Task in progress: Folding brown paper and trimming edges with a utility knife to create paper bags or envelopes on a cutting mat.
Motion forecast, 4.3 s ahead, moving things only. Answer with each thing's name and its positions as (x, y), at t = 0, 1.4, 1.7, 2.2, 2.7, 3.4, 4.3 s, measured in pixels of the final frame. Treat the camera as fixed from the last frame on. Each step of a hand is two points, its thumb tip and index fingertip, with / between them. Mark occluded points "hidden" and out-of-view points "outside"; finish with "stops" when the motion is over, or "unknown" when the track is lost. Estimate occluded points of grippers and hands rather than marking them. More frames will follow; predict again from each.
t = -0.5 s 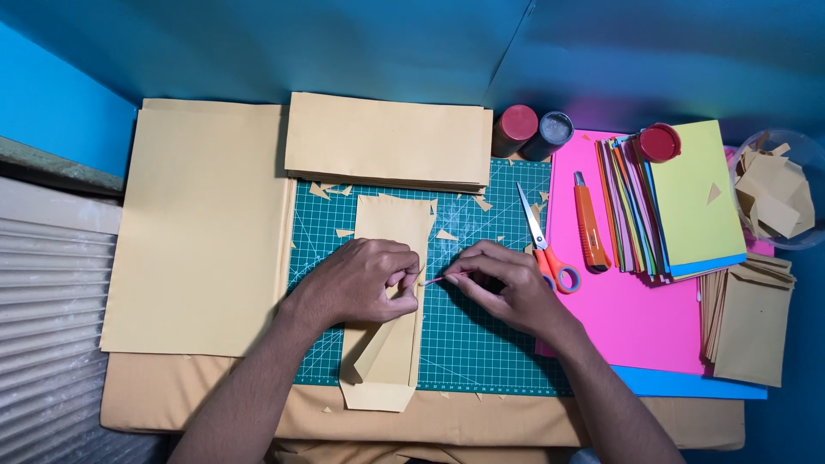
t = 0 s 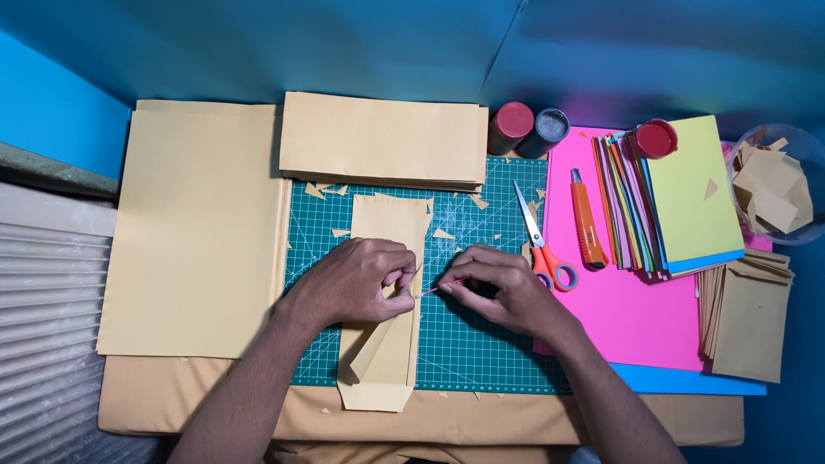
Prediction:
pink cotton swab: (437, 289) (439, 286) (441, 292) (439, 294) (439, 275) (441, 292) (466, 288)
left hand: (409, 288)/(392, 292) (408, 287)/(393, 293) (408, 287)/(393, 293) (409, 288)/(392, 293) (408, 286)/(393, 293) (409, 289)/(394, 294) (427, 284)/(408, 260)
right hand: (442, 286)/(438, 283) (445, 284)/(439, 280) (443, 291)/(438, 288) (443, 291)/(437, 288) (446, 274)/(440, 270) (441, 291)/(435, 290) (470, 283)/(468, 283)

